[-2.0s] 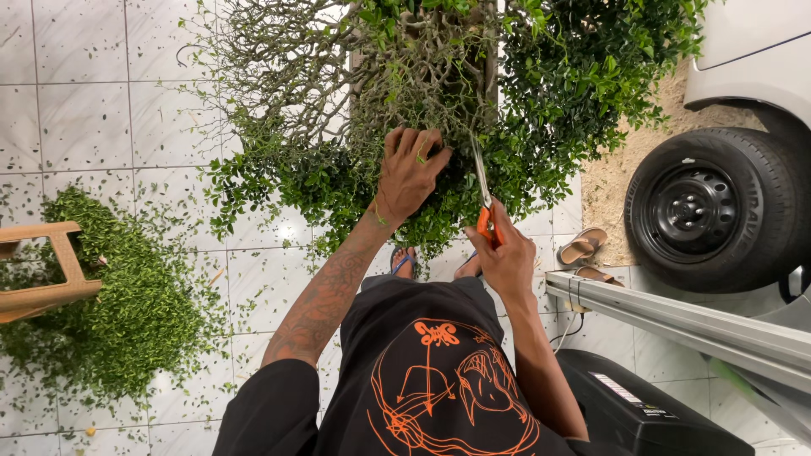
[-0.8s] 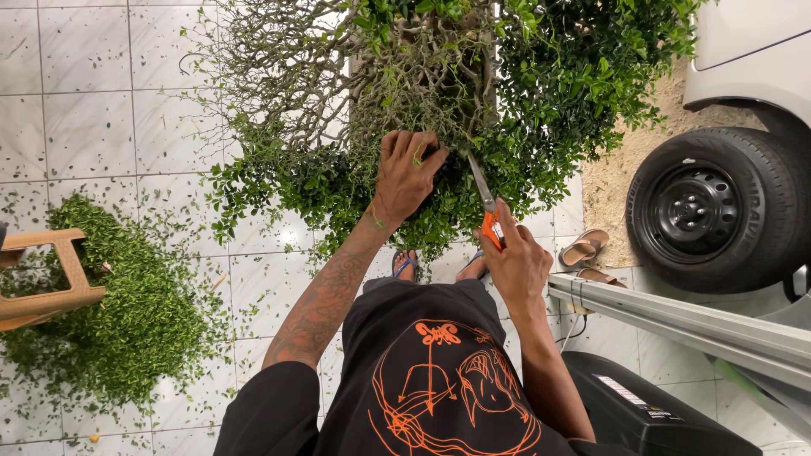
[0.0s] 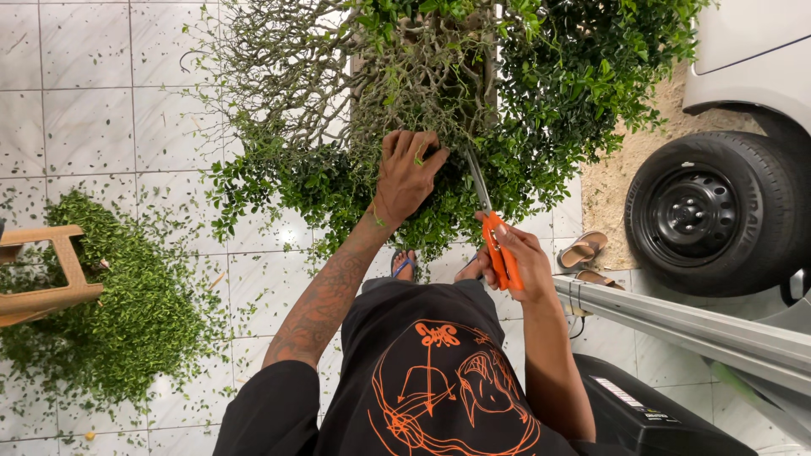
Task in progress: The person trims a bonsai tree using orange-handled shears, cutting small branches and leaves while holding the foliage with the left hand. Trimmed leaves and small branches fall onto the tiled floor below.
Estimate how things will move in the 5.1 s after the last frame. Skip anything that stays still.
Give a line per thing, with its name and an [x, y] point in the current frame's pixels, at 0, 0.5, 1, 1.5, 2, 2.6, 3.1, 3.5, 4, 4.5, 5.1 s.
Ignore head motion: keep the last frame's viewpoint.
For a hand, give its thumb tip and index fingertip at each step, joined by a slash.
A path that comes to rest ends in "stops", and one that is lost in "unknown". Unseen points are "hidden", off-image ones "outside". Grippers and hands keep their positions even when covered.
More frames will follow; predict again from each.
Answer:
orange-handled pruning shears: [489, 217] [484, 212] [488, 215] [484, 208] [493, 219] [495, 206] [492, 205] [495, 204] [529, 252] [522, 248] [488, 223]
left hand: [449, 154]/[454, 144] [436, 155]/[450, 152] [434, 154]/[449, 155] [433, 155]/[447, 155] [433, 152]/[448, 153] [432, 153]/[449, 154] [433, 155]/[448, 152] [433, 155]/[451, 151] [453, 228]/[456, 215] [455, 168]/[422, 138] [421, 154]/[407, 132]
right hand: [499, 228]/[478, 218] [496, 219]/[472, 218] [505, 222]/[472, 221] [505, 212]/[470, 214] [503, 235]/[480, 225] [483, 237]/[502, 204] [487, 235]/[496, 202] [484, 237]/[497, 201] [519, 282]/[534, 245] [514, 284]/[528, 245] [479, 252]/[498, 217]

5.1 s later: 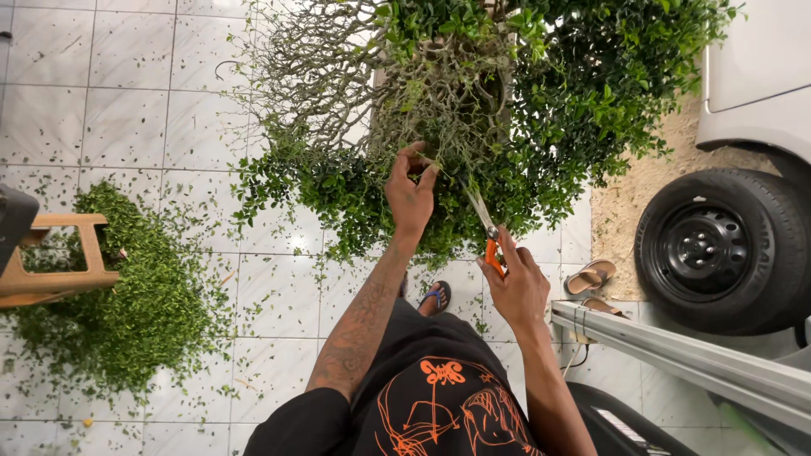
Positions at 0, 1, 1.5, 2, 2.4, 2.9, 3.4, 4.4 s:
orange-handled pruning shears: [492, 233] [463, 220] [455, 215] [457, 214] [462, 226] [459, 222] [463, 222] [467, 220]
left hand: [432, 164]/[421, 143] [417, 168]/[415, 151] [414, 166]/[412, 151] [413, 167]/[413, 152] [412, 168]/[412, 151] [407, 168]/[413, 153] [406, 168]/[413, 153] [414, 167]/[415, 153]
right hand: [482, 260]/[502, 228] [449, 249]/[469, 216] [437, 243]/[461, 212] [440, 244]/[462, 215] [449, 254]/[470, 229] [444, 250]/[465, 224] [450, 250]/[470, 227] [464, 248]/[478, 216]

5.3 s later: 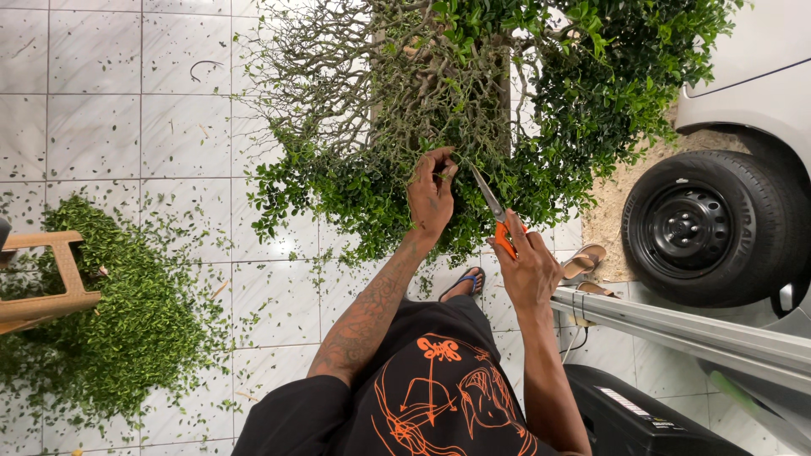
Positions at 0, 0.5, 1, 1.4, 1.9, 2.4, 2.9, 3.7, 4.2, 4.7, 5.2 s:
left hand: [448, 165]/[449, 150] [444, 164]/[449, 151] [445, 165]/[451, 152] [438, 163]/[449, 149] stops
right hand: [492, 241]/[511, 212] [489, 245]/[509, 214] [490, 248]/[510, 217] [484, 244]/[504, 211] [482, 253]/[508, 222] [476, 244]/[500, 213] [478, 241]/[500, 214] [485, 250]/[506, 217] [486, 245]/[499, 210] stops

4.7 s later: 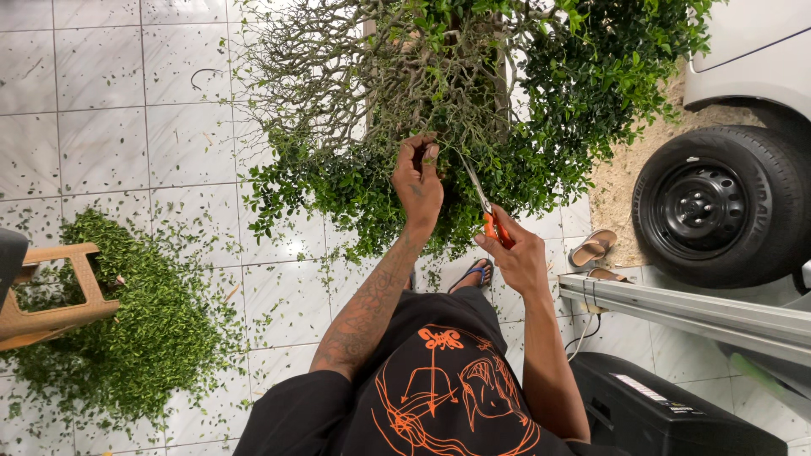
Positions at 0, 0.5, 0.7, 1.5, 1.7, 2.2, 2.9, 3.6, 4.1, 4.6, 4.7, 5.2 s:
right hand: [476, 235]/[493, 206] [474, 232]/[489, 202] [477, 234]/[497, 199] [494, 229]/[501, 190] [493, 228]/[503, 192] [488, 233]/[499, 197] [494, 234]/[503, 196] [497, 224]/[502, 190] [502, 227]/[506, 192] [489, 225]/[493, 189] [491, 228]/[495, 193] [490, 231]/[497, 196]

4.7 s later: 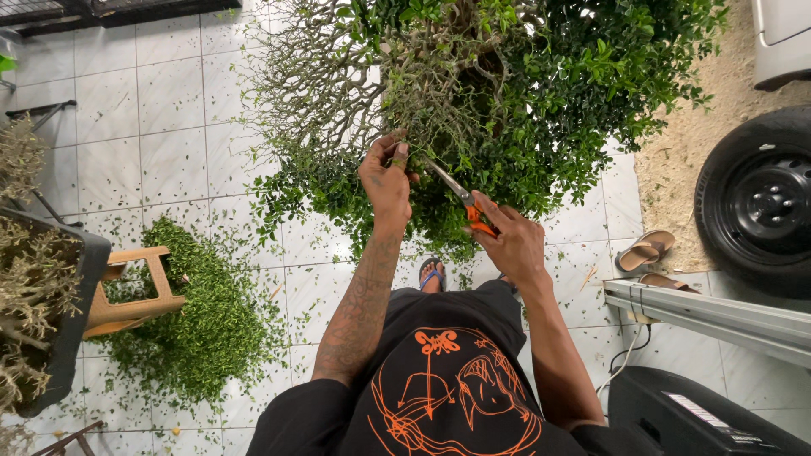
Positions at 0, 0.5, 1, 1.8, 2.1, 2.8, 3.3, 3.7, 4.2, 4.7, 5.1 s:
orange-handled pruning shears: [468, 200] [471, 201] [470, 204] [468, 210] [470, 214] [478, 228] [469, 211] [464, 210] [465, 215] [461, 219] [462, 221]
left hand: [400, 144]/[402, 133] [404, 147]/[407, 139] [410, 150]/[411, 141] [412, 154]/[411, 142] [426, 159]/[424, 148] [429, 164]/[431, 155] [424, 157]/[427, 148] [424, 154]/[429, 149] [422, 156]/[428, 148] [424, 157]/[429, 150] [427, 157]/[432, 154]
right hand: [475, 230]/[475, 194] [473, 233]/[476, 198] [466, 234]/[474, 195] [457, 242]/[473, 206] [455, 248]/[470, 215] [461, 258]/[485, 225] [457, 237]/[475, 206] [452, 238]/[467, 207] [447, 245]/[468, 212] [460, 245]/[463, 221] [460, 248]/[460, 228]

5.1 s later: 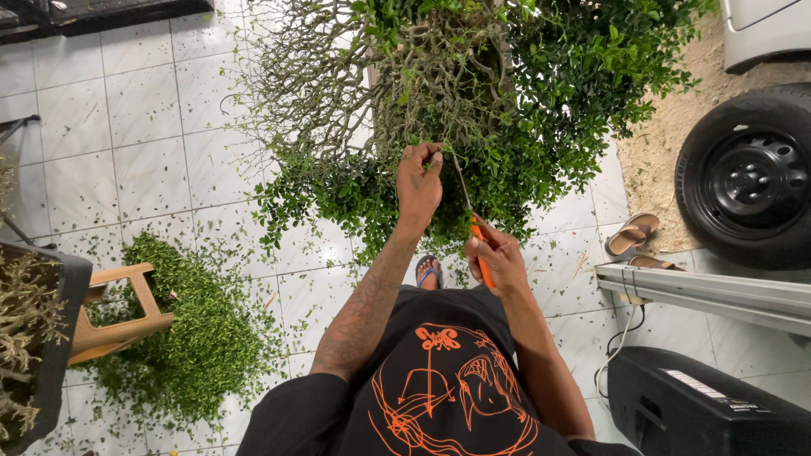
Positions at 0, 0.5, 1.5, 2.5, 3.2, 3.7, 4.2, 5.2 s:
orange-handled pruning shears: [471, 215] [479, 214] [485, 211] [489, 210] [480, 211] stops
right hand: [471, 242]/[469, 222] [463, 245]/[489, 213] [469, 241]/[492, 205] [474, 243]/[496, 206] [467, 243]/[486, 207] [469, 242]/[487, 207] [473, 239]/[492, 205] [516, 218]/[469, 217]

